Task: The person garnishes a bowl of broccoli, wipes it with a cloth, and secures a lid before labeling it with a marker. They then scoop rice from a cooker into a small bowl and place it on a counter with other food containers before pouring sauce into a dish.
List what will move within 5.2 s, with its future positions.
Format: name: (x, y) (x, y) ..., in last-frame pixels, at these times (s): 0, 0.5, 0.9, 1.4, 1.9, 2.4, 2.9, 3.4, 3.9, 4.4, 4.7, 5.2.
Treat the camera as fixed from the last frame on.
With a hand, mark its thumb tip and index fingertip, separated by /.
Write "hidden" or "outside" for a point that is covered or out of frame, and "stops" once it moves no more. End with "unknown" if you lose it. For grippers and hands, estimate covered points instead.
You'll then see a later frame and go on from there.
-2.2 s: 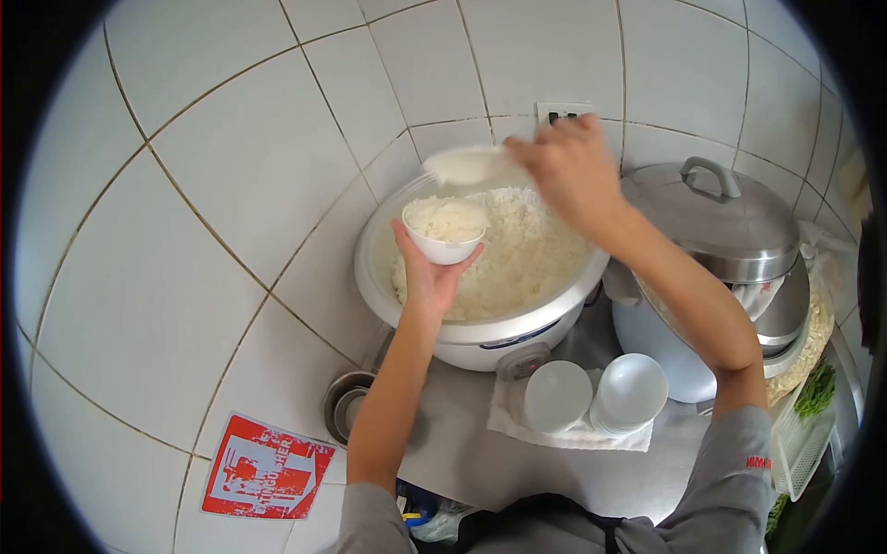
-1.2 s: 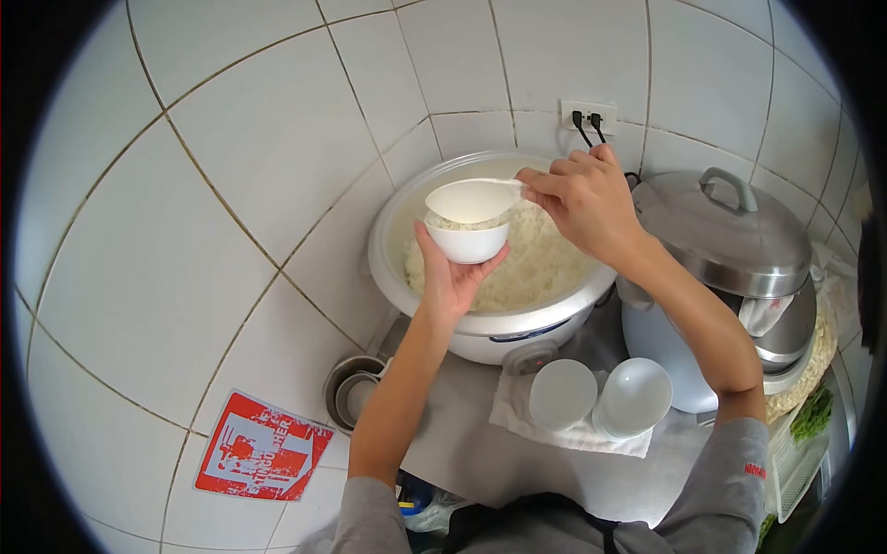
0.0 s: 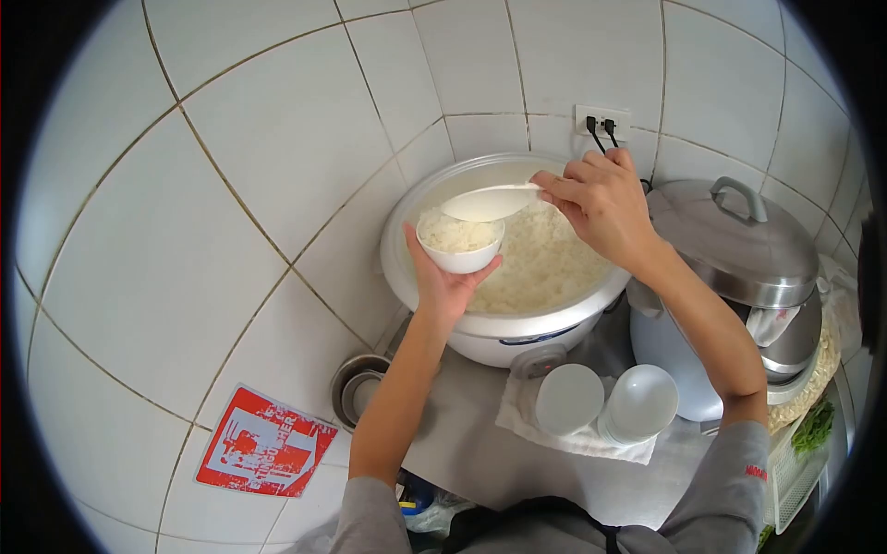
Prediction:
small white bowl of rice: (460, 240) (464, 231) (444, 235) (426, 242) (418, 244) (471, 243) (478, 234) (485, 240) (530, 242) (516, 246) (501, 243) (490, 240)
white plastic rice paddle: (496, 202) (489, 170) (551, 205) (559, 261) (536, 270) (534, 179) (510, 186) (533, 179) (571, 197) (535, 217) (524, 211) (511, 215)
left hand: (404, 221)/(457, 211) (408, 204)/(469, 205) (393, 211)/(446, 211) (376, 220)/(430, 217) (370, 220)/(420, 218) (425, 210)/(468, 213) (431, 207)/(473, 206) (441, 212)/(483, 211) (494, 209)/(543, 212) (475, 215)/(521, 210) (459, 215)/(503, 208) (444, 215)/(488, 205)
right hand: (559, 193)/(543, 176) (548, 165)/(522, 152) (582, 189)/(580, 191) (577, 249)/(574, 245) (562, 259)/(562, 259) (569, 175)/(565, 172) (574, 207)/(558, 187) (593, 203)/(581, 183) (629, 212)/(623, 198) (605, 254)/(584, 212) (591, 257)/(565, 219) (583, 244)/(553, 205)

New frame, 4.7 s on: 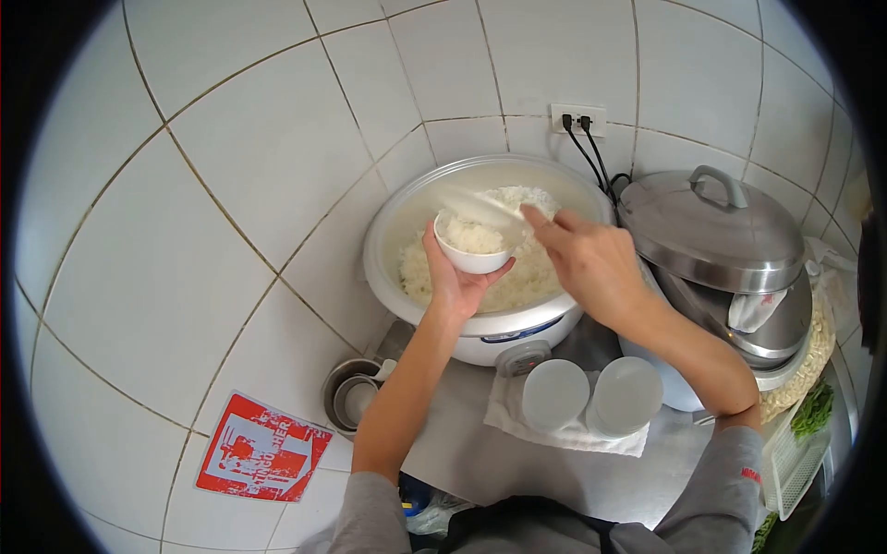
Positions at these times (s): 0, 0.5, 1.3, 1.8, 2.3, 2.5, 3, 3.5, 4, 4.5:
small white bowl of rice: (474, 244) (462, 241) (467, 247) (473, 241) (466, 235) (454, 241) (456, 248) (461, 257) (454, 254) (453, 247)
white plastic rice paddle: (488, 211) (476, 216) (501, 200) (481, 195) (466, 200) (483, 194) (487, 207) (467, 208) (484, 194) (486, 198)
left hand: (431, 218)/(475, 209) (416, 219)/(460, 207) (424, 217)/(472, 219) (434, 208)/(478, 209) (427, 212)/(468, 204) (419, 214)/(465, 210) (414, 215)/(471, 214) (416, 222)/(469, 224) (409, 228)/(461, 221) (415, 224)/(468, 218)
right hand: (557, 252)/(529, 216) (547, 239)/(515, 203) (557, 197)/(536, 183) (535, 204)/(518, 188) (533, 206)/(508, 188) (552, 198)/(529, 179) (555, 201)/(537, 184) (533, 210)/(511, 197) (543, 199)/(531, 183) (548, 217)/(529, 195)

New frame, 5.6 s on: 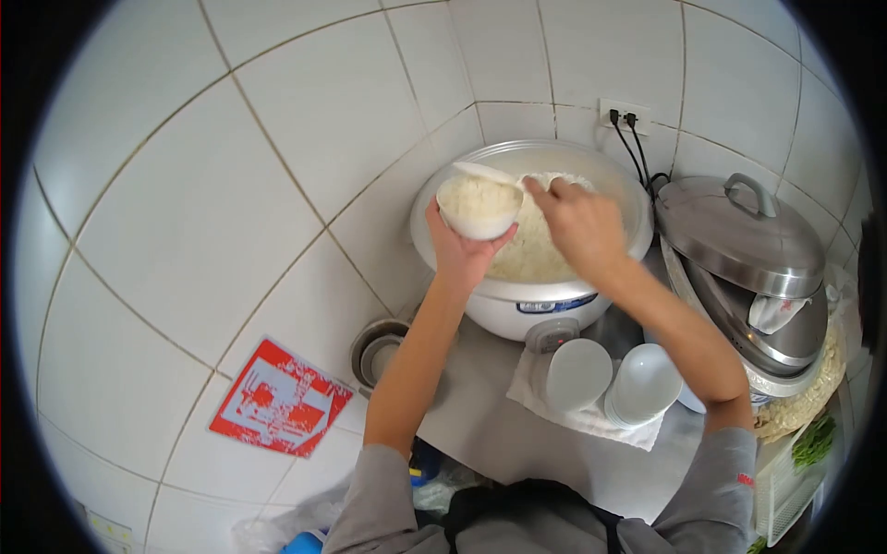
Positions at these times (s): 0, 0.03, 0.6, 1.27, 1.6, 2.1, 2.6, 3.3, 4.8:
small white bowl of rice: (480, 208) (473, 209) (301, 346) (407, 451) (400, 501) outside outside hidden hidden
white plastic rice paddle: (492, 175) (482, 183) (399, 361) (396, 358) (396, 358) (396, 358) (396, 358) hidden hidden
steel rice cooker lid with grey handle: (741, 230) (741, 230) (741, 230) (729, 229) (692, 189) (515, 192) (490, 550) hidden hidden
left hand: (437, 195)/(474, 180) (432, 196)/(469, 180) (243, 366)/(284, 330) (345, 466)/(394, 427) (345, 527)/(381, 482) outside unknown
right hand: (551, 198)/(532, 177) (541, 208)/(522, 186) (415, 362)/(409, 352) (763, 195)/(767, 177) (738, 128)/(733, 104) (541, 152)/(536, 134) outside unknown

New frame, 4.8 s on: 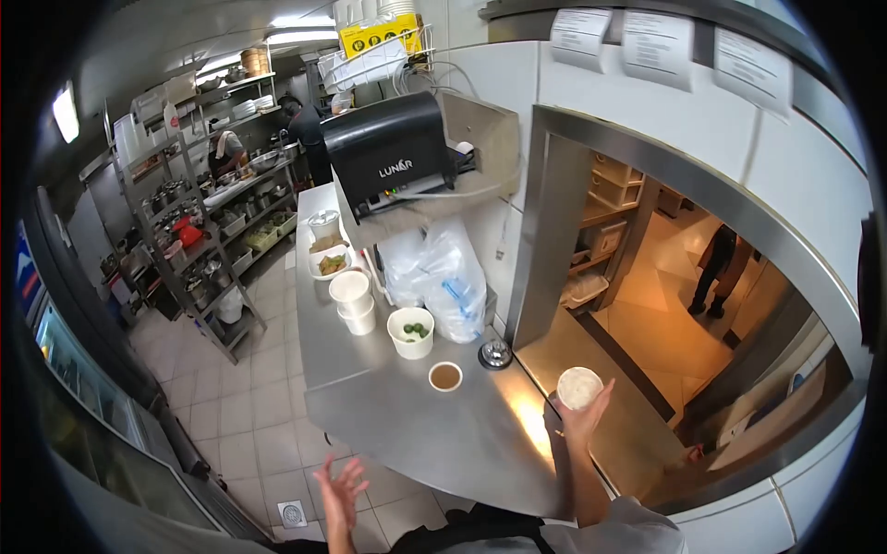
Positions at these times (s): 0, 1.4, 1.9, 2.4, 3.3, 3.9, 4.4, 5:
square white dish of fried food and green beans: hidden (330, 262) (330, 262) (330, 262) (320, 283) (306, 311) (305, 313) (296, 349)
left hand: (311, 473)/(330, 454) (265, 277)/(276, 276) (263, 266)/(270, 267) (287, 263)/(293, 262) (294, 277)/(305, 272) (292, 288)/(307, 287) (293, 289)/(309, 291) (300, 314)/(313, 319)
right hand: (560, 403)/(616, 380) (439, 414)/(425, 416) (422, 345)/(429, 345) (486, 339)/(505, 335) (411, 384)/(425, 389) (316, 283)/(321, 279) (320, 278)/(323, 291) (312, 329)/(322, 346)

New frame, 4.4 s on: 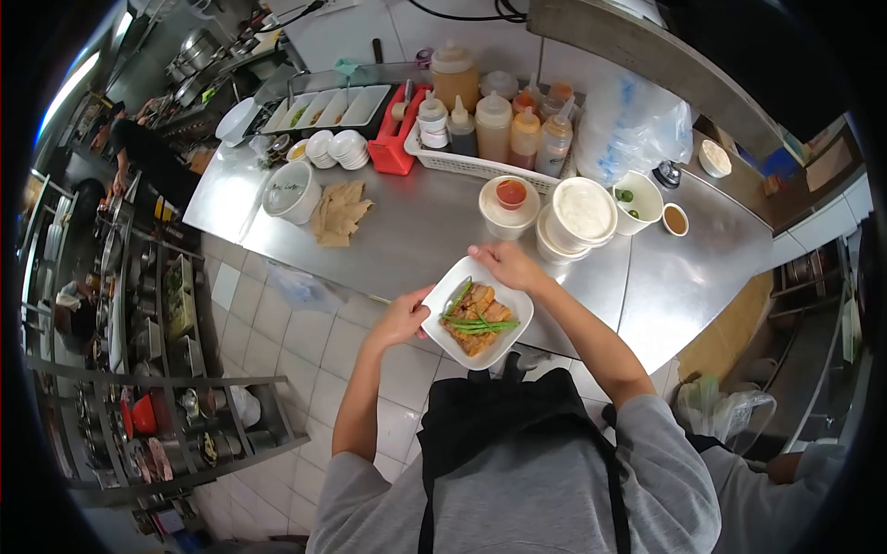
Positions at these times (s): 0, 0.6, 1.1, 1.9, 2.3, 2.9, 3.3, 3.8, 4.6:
square white dish of fried food and green beans: (475, 313) (562, 355) (721, 277) (700, 305) (638, 321) (626, 335) (641, 330) (735, 261) (727, 226)
brown wiping cloth: (340, 213) (340, 213) (340, 213) (338, 214) (470, 287) (657, 290) (652, 308) (645, 329) (572, 327)
left hand: (424, 307)/(440, 284) (524, 318)/(545, 303) (673, 263)/(677, 276) (365, 196)/(353, 186) (465, 273)/(473, 272) (615, 296)/(641, 303) (626, 319)/(648, 332) (647, 308)/(658, 310) (570, 298)/(569, 302)
right hand: (471, 248)/(476, 260) (591, 309)/(581, 314) (752, 265)/(742, 276) (721, 272)/(718, 282) (674, 297)/(668, 317) (668, 326)/(658, 346) (684, 331)/(676, 351) (741, 296)/(727, 304) (728, 249)/(717, 260)

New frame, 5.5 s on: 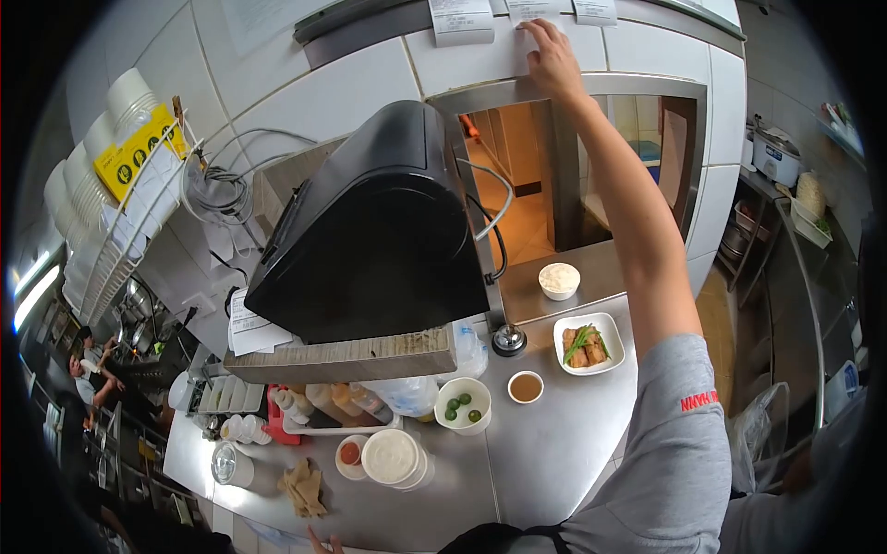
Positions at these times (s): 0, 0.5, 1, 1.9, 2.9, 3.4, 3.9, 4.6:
small white bowl of rice: (559, 281) (559, 281) (559, 281) (559, 281) (563, 293) (539, 454) outside (334, 496)
square white dish of fried food and green beans: (588, 343) (588, 343) (588, 343) (588, 343) (580, 399) (420, 543) (303, 521) (293, 468)
left hand: (335, 537)/(309, 525) (336, 539)/(312, 527) (340, 538)/(314, 525) (518, 484)/(525, 474) (564, 417)/(551, 405) (391, 551)/(395, 534) (308, 524)/(315, 517) (254, 467)/(261, 461)
right hand: (533, 46)/(521, 18) (543, 52)/(519, 25) (544, 42)/(526, 9) (577, 283)/(592, 257) (562, 309)/(561, 257) (558, 479)/(521, 418) outside/(352, 533) (338, 522)/(310, 472)

